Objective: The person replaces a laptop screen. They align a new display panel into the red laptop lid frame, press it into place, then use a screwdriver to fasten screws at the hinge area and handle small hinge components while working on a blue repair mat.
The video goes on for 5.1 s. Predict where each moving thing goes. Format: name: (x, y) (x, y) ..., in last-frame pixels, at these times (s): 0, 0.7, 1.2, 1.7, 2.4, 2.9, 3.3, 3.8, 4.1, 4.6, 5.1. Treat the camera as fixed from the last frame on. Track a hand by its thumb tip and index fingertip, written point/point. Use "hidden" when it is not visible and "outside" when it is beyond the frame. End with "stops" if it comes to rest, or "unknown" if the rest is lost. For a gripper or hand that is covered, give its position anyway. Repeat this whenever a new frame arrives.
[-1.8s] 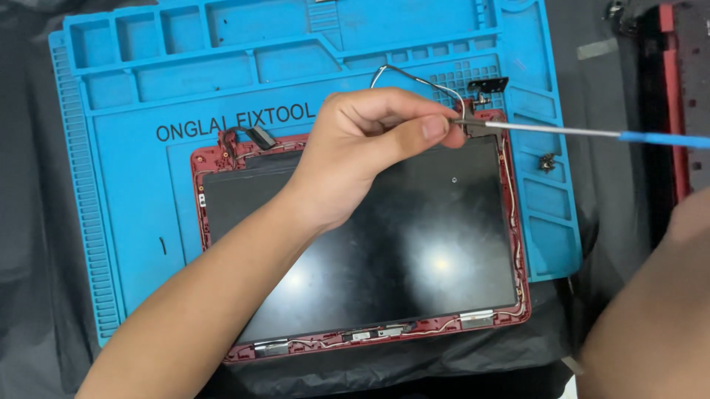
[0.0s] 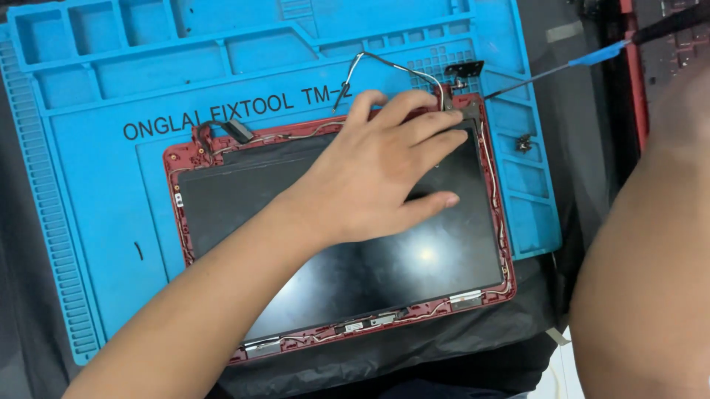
black-handled screwdriver with blue tape: hidden hidden (566, 53) (551, 53) (559, 46) (560, 51) (549, 54) (554, 62) (548, 56) (545, 63) (582, 57)
tiny screw: hidden hidden (470, 105) (471, 107) (467, 106) (466, 108) (469, 108) (476, 110) (481, 112) stops
left hand: (447, 203)/(454, 138) (440, 202)/(440, 154) (439, 202)/(439, 154) (437, 202)/(439, 153) (437, 202)/(438, 152) (435, 203)/(437, 153) (437, 203)/(438, 153) (436, 205)/(439, 155) (436, 204)/(437, 156) (423, 194)/(439, 161) (426, 187)/(431, 171)

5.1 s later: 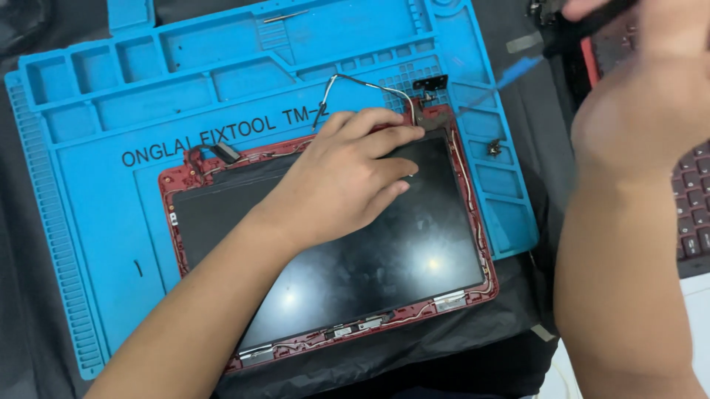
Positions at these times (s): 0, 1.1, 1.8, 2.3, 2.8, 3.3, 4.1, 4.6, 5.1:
black-handled screwdriver with blue tape: (530, 62) (496, 90) (545, 62) (574, 47) (574, 52) (547, 44) (533, 64) (496, 78) (491, 69)
tiny screw: (412, 174) (409, 166) (414, 122) (385, 93) (386, 101) (386, 106) (426, 111) (425, 118) (426, 118)
left hand: (404, 191)/(408, 176) (410, 184)/(403, 162) (400, 143)/(399, 134) (364, 101)/(377, 106) (370, 105)/(380, 111) (371, 111)/(381, 118) (412, 169)/(410, 114) (420, 197)/(419, 137) (416, 198)/(420, 136)
right hand: (644, 2)/(585, 8) (651, 31)/(583, 12) (701, 63)/(639, 21) outside/(646, 74) outside/(655, 100) outside/(673, 94) (662, 22)/(600, 37) (591, 30)/(573, 23) (575, 13)/(558, 16)

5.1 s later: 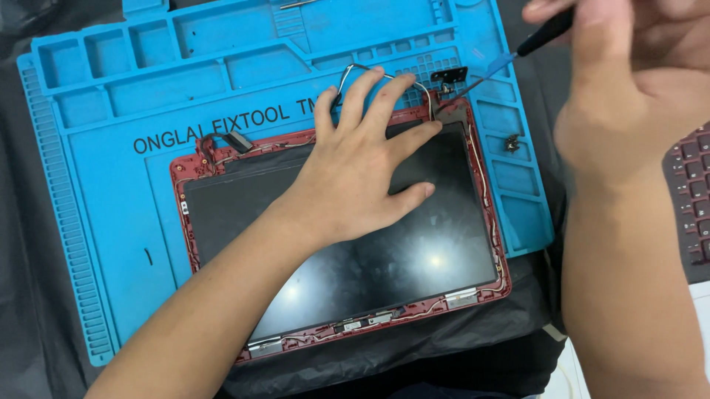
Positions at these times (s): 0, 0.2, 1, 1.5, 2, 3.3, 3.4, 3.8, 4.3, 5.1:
black-handled screwdriver with blue tape: (508, 59) (513, 54) (499, 34) (521, 35) (509, 49) (490, 34) (494, 37) (489, 36) (489, 43) hidden
tiny screw: (438, 110) (439, 109) (435, 114) (443, 109) (449, 110) (440, 107) (442, 108) (443, 109) (441, 113) (448, 126)
left hand: (426, 193)/(431, 129) (425, 192)/(431, 128) (420, 195)/(430, 129) (419, 200)/(433, 133) (422, 200)/(437, 133) (415, 203)/(426, 123) (417, 202)/(422, 120) (425, 200)/(429, 119) (424, 201)/(425, 109) (431, 195)/(427, 107)
right hand: outside/(582, 3) (594, 14)/outside outside outside outside outside outside outside outside unknown

